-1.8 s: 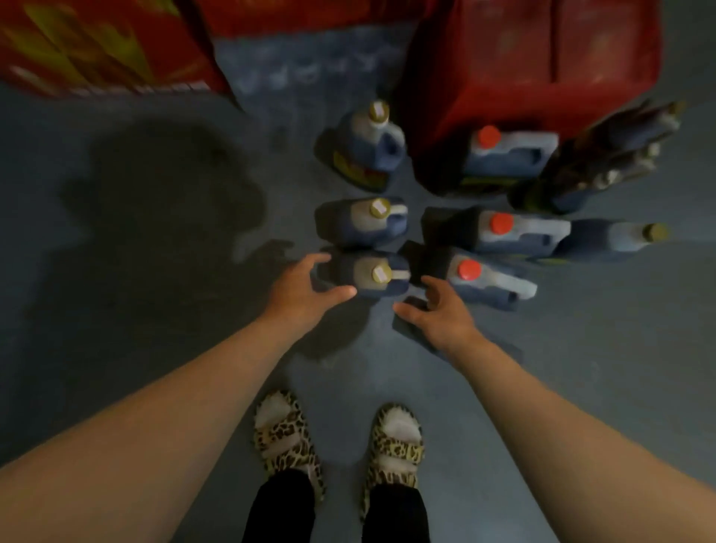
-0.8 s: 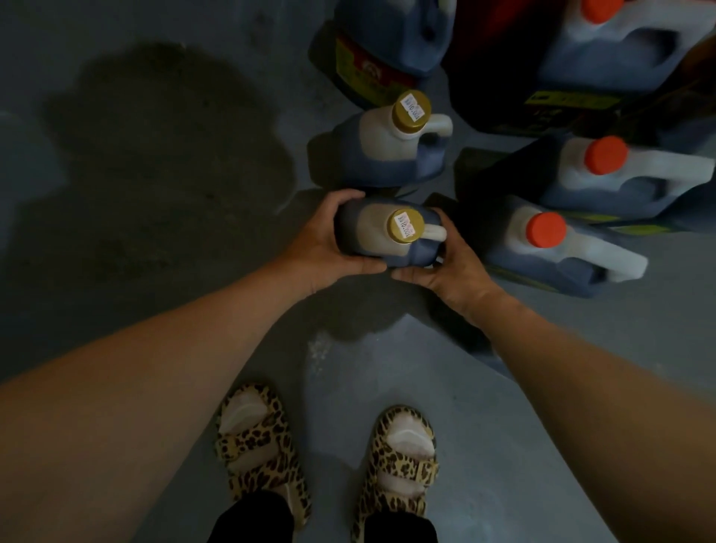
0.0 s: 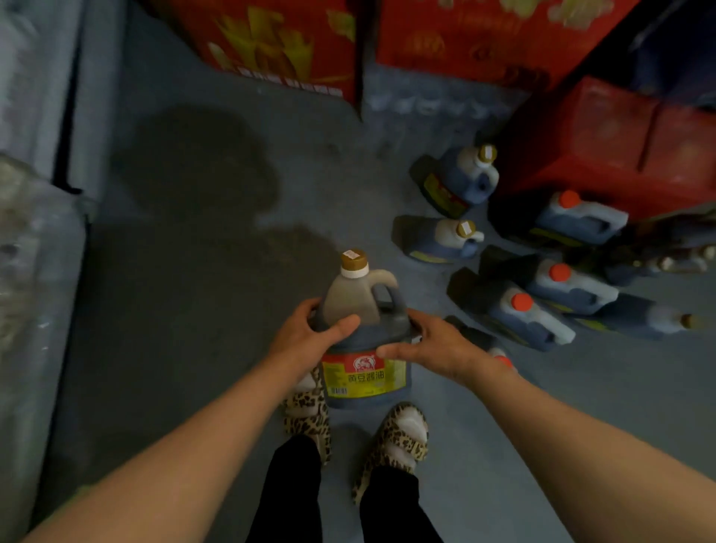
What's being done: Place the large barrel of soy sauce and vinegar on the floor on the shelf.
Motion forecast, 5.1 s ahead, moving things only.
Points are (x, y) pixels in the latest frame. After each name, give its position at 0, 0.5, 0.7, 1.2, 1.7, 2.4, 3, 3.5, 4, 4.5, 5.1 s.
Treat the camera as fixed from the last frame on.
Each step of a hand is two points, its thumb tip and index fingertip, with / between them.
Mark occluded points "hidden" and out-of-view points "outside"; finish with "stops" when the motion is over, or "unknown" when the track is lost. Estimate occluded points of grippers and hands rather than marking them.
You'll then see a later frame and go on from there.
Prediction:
gold-capped soy sauce jug: (365, 336) (11, 221) hidden hidden hidden hidden hidden hidden hidden hidden hidden
left hand: (355, 317)/(330, 298) outside unknown
right hand: (379, 349)/(383, 318) outside/(60, 171) unknown

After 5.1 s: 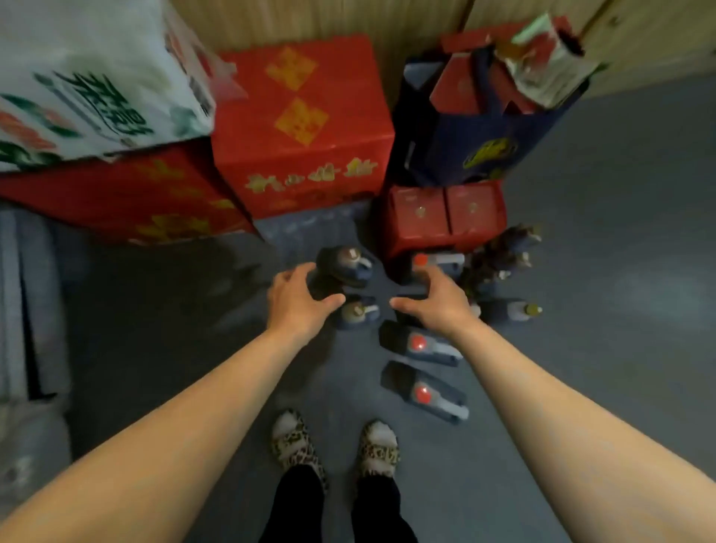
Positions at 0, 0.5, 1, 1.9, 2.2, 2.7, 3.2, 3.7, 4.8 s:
gold-capped soy sauce jug: (357, 312) (357, 312) (356, 311) (325, 360) (300, 369) outside hidden hidden hidden
left hand: (341, 292)/(313, 263) (348, 334)/(333, 309) (355, 322)/(342, 300) (320, 336)/(316, 339) (295, 353)/(284, 348) outside unknown
right hand: (389, 301)/(414, 271) (366, 333)/(383, 306) (359, 330)/(374, 304) (328, 366)/(337, 357) (302, 376)/(316, 365) (3, 430)/(69, 385) unknown

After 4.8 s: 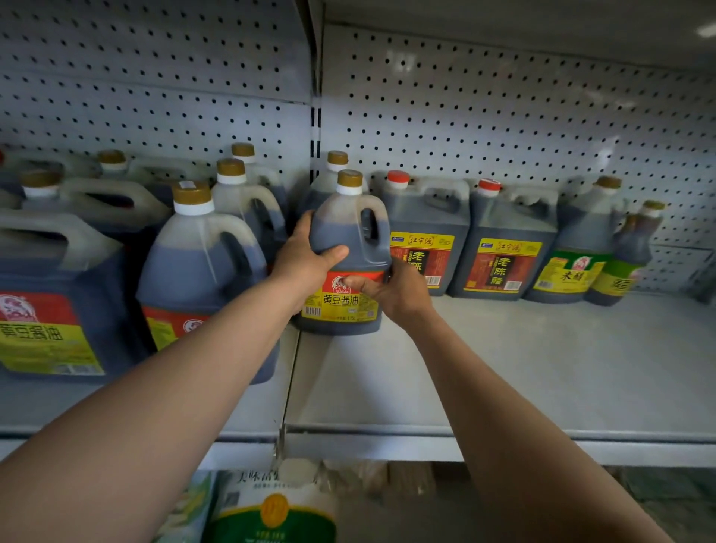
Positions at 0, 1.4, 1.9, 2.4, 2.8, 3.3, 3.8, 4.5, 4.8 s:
gold-capped soy sauce jug: (345, 260) (334, 219) stops

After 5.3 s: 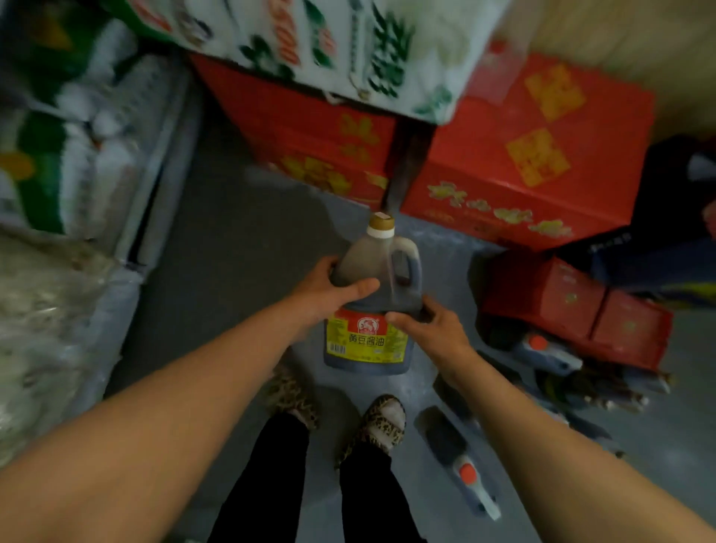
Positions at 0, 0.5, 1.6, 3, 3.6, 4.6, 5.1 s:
gold-capped soy sauce jug: (374, 302) outside hidden hidden hidden hidden hidden
left hand: (378, 281)/(348, 259) outside unknown
right hand: (387, 318)/(398, 305) outside unknown

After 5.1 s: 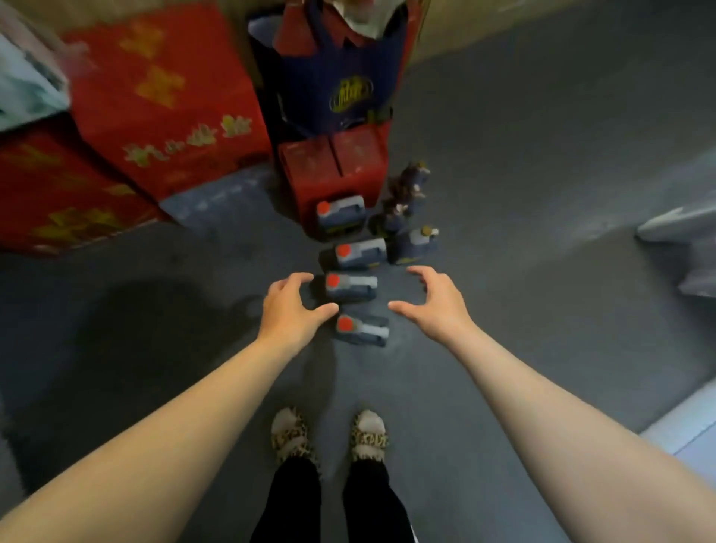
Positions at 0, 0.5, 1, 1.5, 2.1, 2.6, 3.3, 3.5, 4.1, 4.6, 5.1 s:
red-capped square vinegar jug: (361, 330) (361, 330) (362, 334) (362, 331) (338, 358) (268, 359) hidden hidden hidden hidden hidden
left hand: (336, 305)/(313, 278) (352, 346)/(337, 322) (355, 349)/(338, 310) (351, 349)/(338, 311) (333, 366)/(323, 351) (257, 352)/(243, 338) unknown
right hand: (387, 307)/(407, 272) (375, 349)/(395, 323) (369, 353)/(386, 321) (369, 354)/(380, 325) (349, 363)/(355, 343) (286, 345)/(293, 324) unknown

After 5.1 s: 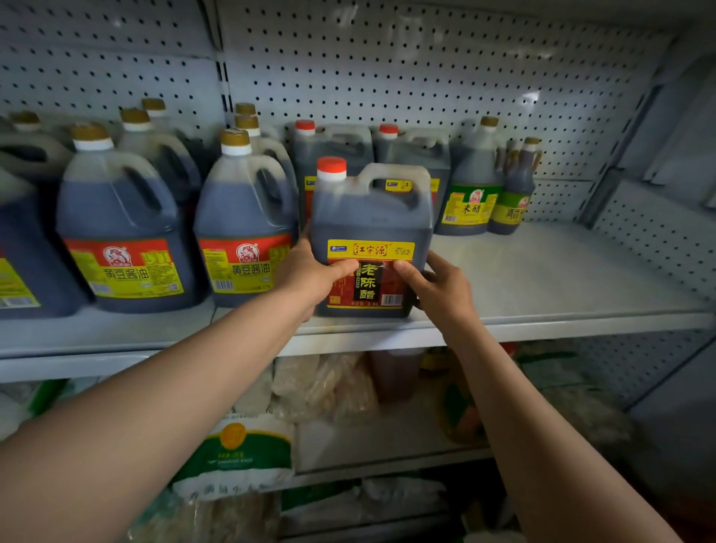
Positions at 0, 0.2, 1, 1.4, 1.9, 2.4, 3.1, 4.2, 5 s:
red-capped square vinegar jug: (369, 241) (369, 231) (354, 210) (351, 203) (344, 198) (300, 208) (300, 208) hidden hidden
left hand: (359, 261)/(326, 232) (357, 248)/(323, 222) (340, 225)/(298, 215) (337, 222)/(296, 211) (349, 218)/(314, 230) (341, 322)/(333, 284) outside unknown
right hand: (395, 258)/(403, 249) (394, 248)/(402, 238) (376, 224)/(385, 220) (371, 221)/(380, 218) (404, 222)/(422, 224) (378, 373)/(447, 352) unknown

